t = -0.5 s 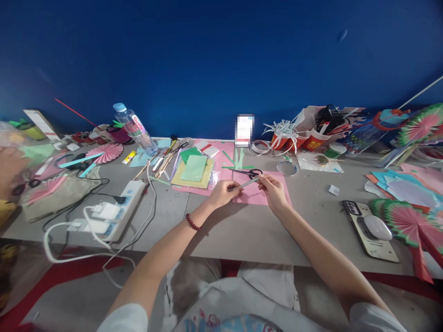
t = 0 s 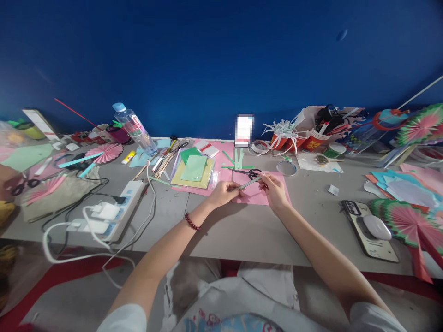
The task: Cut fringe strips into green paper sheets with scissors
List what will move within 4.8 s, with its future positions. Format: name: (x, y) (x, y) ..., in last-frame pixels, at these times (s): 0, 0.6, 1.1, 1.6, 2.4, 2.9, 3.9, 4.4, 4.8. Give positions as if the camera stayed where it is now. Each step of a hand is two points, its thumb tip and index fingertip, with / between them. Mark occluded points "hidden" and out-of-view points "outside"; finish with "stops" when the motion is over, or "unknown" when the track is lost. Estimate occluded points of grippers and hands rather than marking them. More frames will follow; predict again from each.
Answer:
green paper strip: (250, 184) (253, 183) (256, 179) (256, 179) (247, 186) (247, 183) (247, 186) (240, 172) (230, 177)
white tape backing strip: hidden hidden hidden hidden hidden hidden (254, 182) (306, 162) (357, 142)
left hand: (243, 190)/(245, 193) (246, 190)/(246, 195) (242, 185)/(243, 187) (239, 185)/(239, 185) (242, 189)/(242, 191) (243, 191)/(244, 193) (241, 190)/(242, 192) (227, 176)/(225, 179) (223, 177)/(224, 179)
right hand: (262, 174)/(262, 179) (246, 186)/(245, 189) (256, 177)/(254, 184) (254, 178)/(253, 184) (249, 188)/(244, 186) (249, 190)/(243, 188) (258, 181)/(256, 183) unknown

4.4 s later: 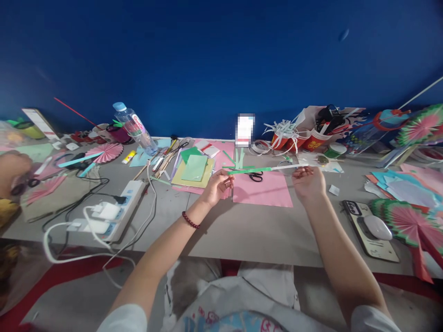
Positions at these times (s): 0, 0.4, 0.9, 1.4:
green paper strip: (241, 172) (231, 177) stops
white tape backing strip: (307, 162) (359, 142) (284, 127) hidden

